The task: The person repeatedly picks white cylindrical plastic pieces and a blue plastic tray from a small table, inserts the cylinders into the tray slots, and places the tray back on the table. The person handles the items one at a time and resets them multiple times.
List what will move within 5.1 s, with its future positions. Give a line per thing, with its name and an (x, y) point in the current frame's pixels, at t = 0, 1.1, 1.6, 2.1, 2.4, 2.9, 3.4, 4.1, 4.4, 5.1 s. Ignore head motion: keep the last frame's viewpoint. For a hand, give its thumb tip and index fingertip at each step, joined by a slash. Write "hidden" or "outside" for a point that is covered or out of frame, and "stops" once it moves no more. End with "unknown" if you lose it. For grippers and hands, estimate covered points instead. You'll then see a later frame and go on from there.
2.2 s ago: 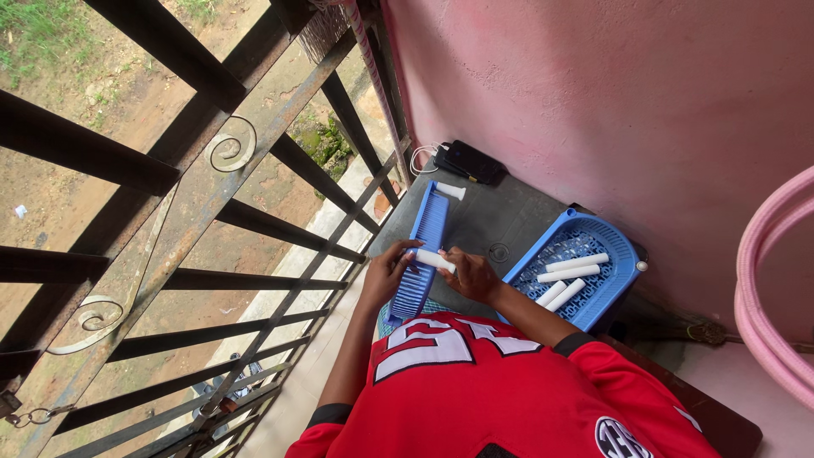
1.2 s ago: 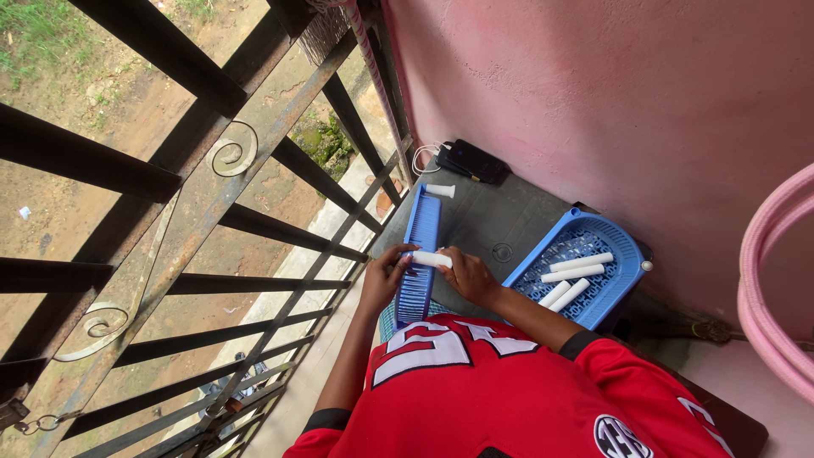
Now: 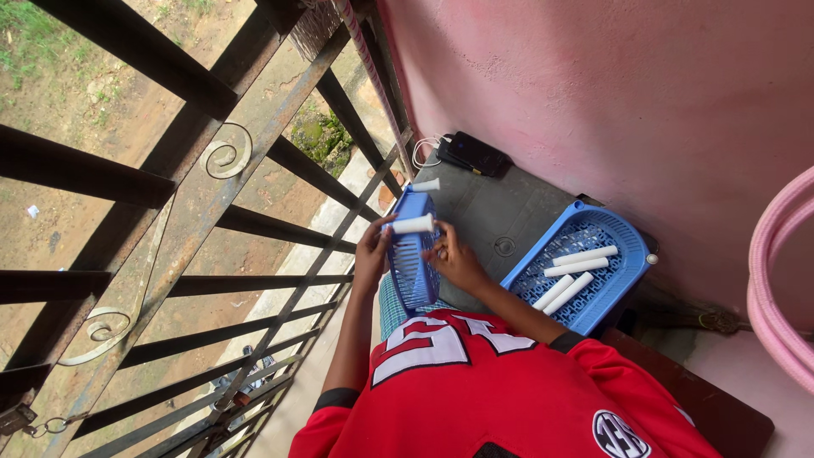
blue plastic tray with white feet: (412, 251) (405, 234) (417, 227) (413, 220) (416, 225) (402, 233) (397, 226) (396, 212) (398, 217) (397, 220)
short white flared plastic foot: (413, 225) hidden (411, 242) (431, 247) (436, 239) (471, 242) (454, 228) (421, 228) (411, 232) (413, 232)
left hand: (389, 228)/(395, 216) (400, 235)/(405, 230) (401, 240)/(405, 221) (411, 240)/(415, 230) (399, 230)/(407, 226) (391, 232)/(363, 208) (371, 211)/(372, 190) (372, 190)/(386, 175) (375, 194)/(390, 180) (376, 200)/(389, 183)
right hand: (422, 253)/(436, 221) (421, 266)/(428, 231) (418, 275)/(421, 243) (426, 261)/(423, 234) (448, 244)/(443, 220) (477, 237)/(473, 218) (465, 236)/(463, 222) (429, 238)/(436, 220) (418, 243)/(429, 223) (421, 243)/(430, 222)

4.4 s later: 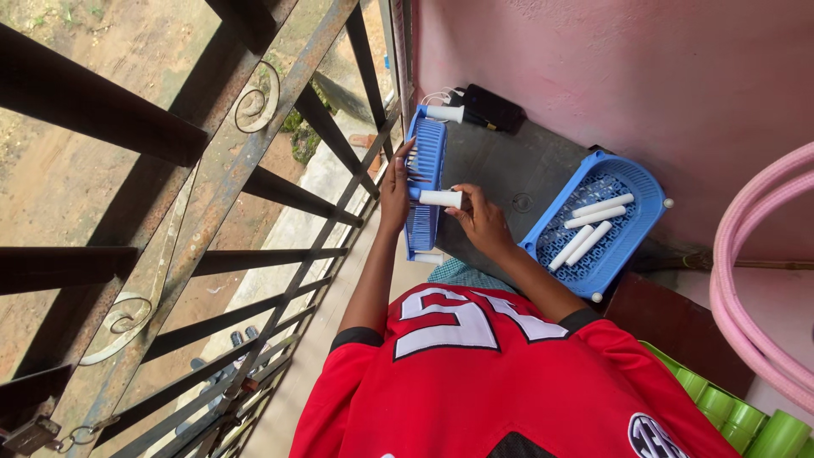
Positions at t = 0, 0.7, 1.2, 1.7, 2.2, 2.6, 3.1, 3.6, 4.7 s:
short white flared plastic foot: (440, 198) (442, 199) (443, 207) (445, 208) (446, 209) (442, 212) (436, 211) (441, 211) (439, 218)
left hand: (400, 160)/(412, 142) (401, 166)/(412, 146) (408, 169)/(416, 150) (411, 173)/(421, 155) (417, 175)/(425, 157) (413, 176)/(422, 159) (397, 180)/(424, 162) (401, 179)/(424, 161) (407, 183)/(414, 171)
right hand: (448, 210)/(459, 188) (450, 210)/(459, 187) (453, 207)/(458, 203) (460, 230)/(467, 194) (455, 212)/(461, 205) (449, 232)/(458, 204) (448, 207)/(453, 212) (451, 226)/(458, 201) (445, 235)/(450, 209)

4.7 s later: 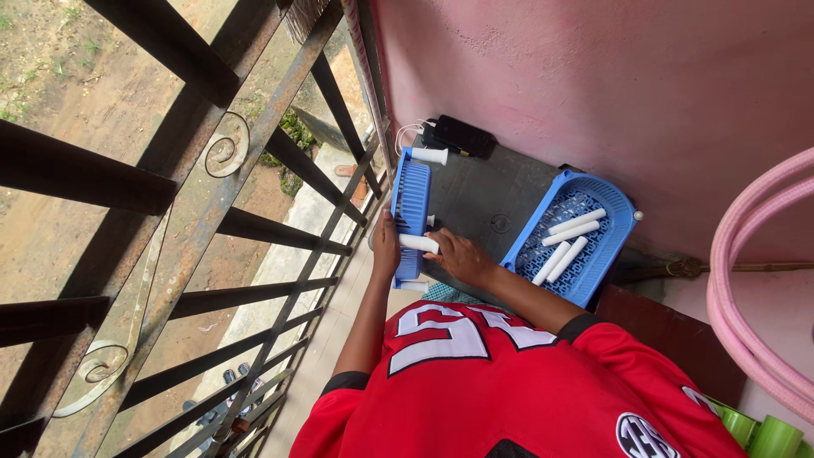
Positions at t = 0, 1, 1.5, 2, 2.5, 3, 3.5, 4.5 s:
blue plastic tray with white feet: (411, 216) (418, 204) (427, 221) (436, 227) (443, 229) (432, 231) (424, 220) (410, 221)
long white plastic tube: (567, 260) (567, 260) (567, 260) (567, 260) (569, 263) (554, 259) (535, 234) (479, 237)
left hand: (386, 210)/(393, 198) (457, 249)/(458, 233) (471, 270)/(470, 261) (484, 284)/(480, 253) (441, 269)/(435, 256) (454, 270)/(451, 284) (425, 258)/(420, 267) (398, 246)/(367, 235)
right hand: (426, 259)/(429, 234) (457, 258)/(447, 253) (527, 242)/(524, 241) (564, 259)/(586, 254) (546, 262)/(599, 245) (538, 247)/(548, 241) (541, 228)/(536, 228) (489, 239)/(498, 222)

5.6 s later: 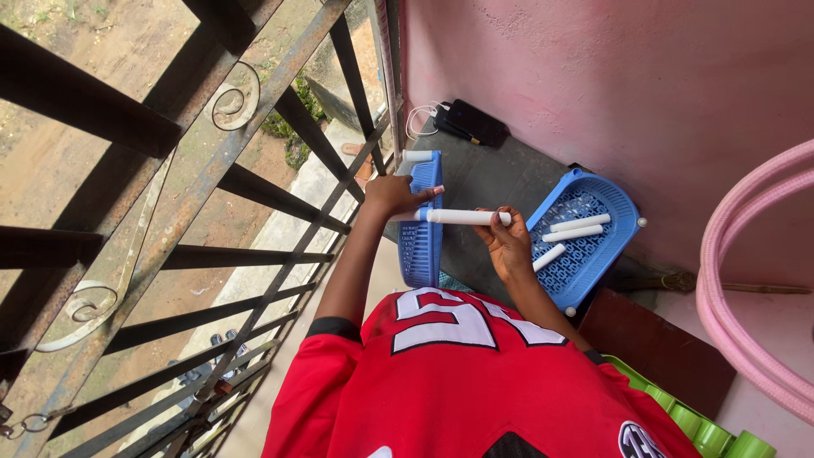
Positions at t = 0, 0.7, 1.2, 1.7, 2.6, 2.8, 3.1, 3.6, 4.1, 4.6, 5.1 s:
blue plastic tray with white feet: (421, 221) (393, 227) (406, 213) (402, 206) (430, 211) (432, 216) (432, 220) (420, 227) (398, 222) (393, 217) (400, 211)
blue plastic tray with white knobs: (575, 239) (575, 239) (575, 239) (575, 239) (561, 242) (566, 239) (575, 232) (551, 169) (535, 156) (531, 155) (549, 170)
plain blue plastic tray: hidden hidden hidden hidden hidden hidden hidden (589, 235) (549, 242) (569, 247) (612, 234)
long white plastic tube: (469, 218) (485, 223) (519, 202) (568, 212) (600, 153) stops
left hand: (440, 194)/(407, 194) (421, 156)/(393, 173) (422, 136)/(401, 137) (400, 124)/(381, 138) (445, 141)/(434, 141) (466, 173)/(447, 159) (472, 170)/(464, 164) (475, 183)/(457, 172) (452, 161)/(436, 166) (449, 160)/(434, 164) (467, 171)/(450, 174)
right hand: (496, 216)/(500, 210) (513, 225)/(507, 224) (522, 226)/(518, 221) (526, 239)/(531, 228) (565, 273)/(587, 276) (581, 269)/(594, 271) (588, 265)/(597, 261) (544, 219)/(553, 212) (551, 261)/(589, 259) (576, 279)/(578, 275) (643, 279)/(642, 274)

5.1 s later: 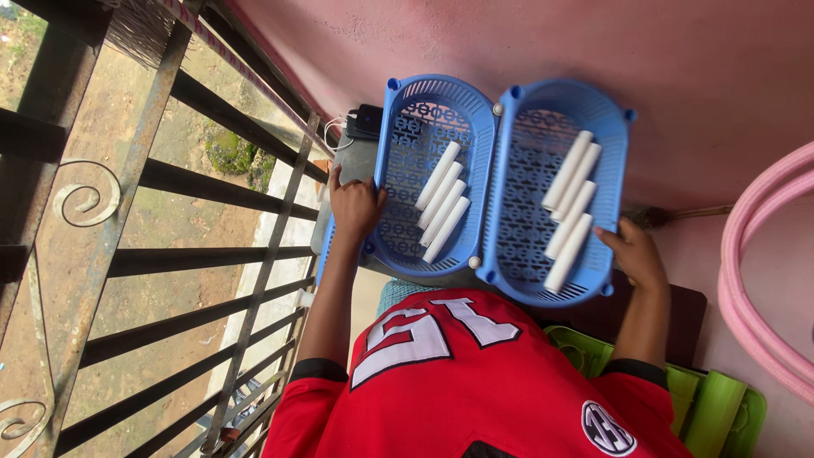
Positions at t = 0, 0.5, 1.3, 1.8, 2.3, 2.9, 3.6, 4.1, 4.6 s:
blue plastic tray with white feet: (329, 249) (312, 265) (323, 264) (354, 233) (344, 189) (268, 211) (235, 233) stops
blue plastic tray with white knobs: (432, 176) (373, 203) (405, 206) (433, 203) (434, 181) stops
plain blue plastic tray: (557, 193) (443, 183) (470, 194) (489, 203) (502, 211) (446, 209) (489, 191) (580, 193) (578, 264)
left hand: (384, 187)/(370, 194) (380, 188)/(365, 194) (396, 190)/(385, 200) (422, 209)/(409, 207) (389, 160)/(372, 147) (370, 263)/(354, 231) (274, 268)/(240, 254) (265, 285)/(228, 275) (270, 313)/(228, 311)
right hand: (597, 232)/(596, 225) (493, 206)/(499, 208) (490, 239)/(488, 224) (501, 238)/(500, 229) (510, 240)/(516, 227) (466, 227)/(501, 214) (529, 217)/(568, 209) (620, 203)/(663, 196) (578, 188)/(607, 161)

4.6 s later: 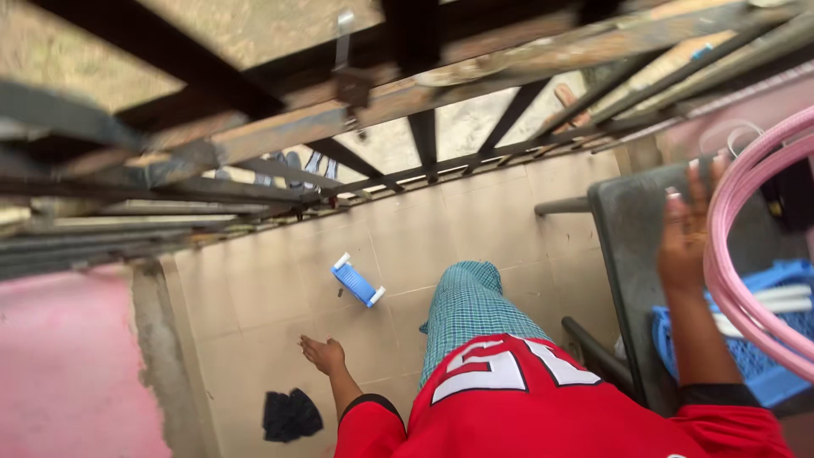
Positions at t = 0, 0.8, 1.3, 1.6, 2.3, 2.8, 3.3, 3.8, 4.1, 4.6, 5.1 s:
blue plastic tray with white feet: (357, 282) (352, 252) (337, 247) (372, 304) (457, 346) (428, 316) (395, 351) (339, 380) (300, 407) (330, 338) (295, 381)
long white plastic tube: (575, 276) (575, 276) (575, 276) (575, 276) (575, 276) (575, 276) (575, 276) (575, 276) (575, 276) (503, 254) (495, 257)
left hand: (328, 324)/(289, 323) (376, 277)/(374, 275) (356, 269)/(356, 263) (382, 290)/(398, 277) (448, 322)/(439, 294) (429, 292)/(434, 287) (401, 287)/(361, 259) (335, 266)/(322, 249) (338, 248)/(343, 227) (372, 237)/(362, 209) (366, 258)/(381, 223)
right hand: (667, 208)/(704, 180) (661, 343)/(660, 320) (601, 373)/(606, 337) (526, 360)/(524, 328) (544, 271)/(550, 244) (531, 251)/(529, 236) (468, 266)/(470, 246) (429, 260)/(427, 247) (486, 233)/(479, 222) (502, 253)/(498, 247) (502, 247)/(513, 237)

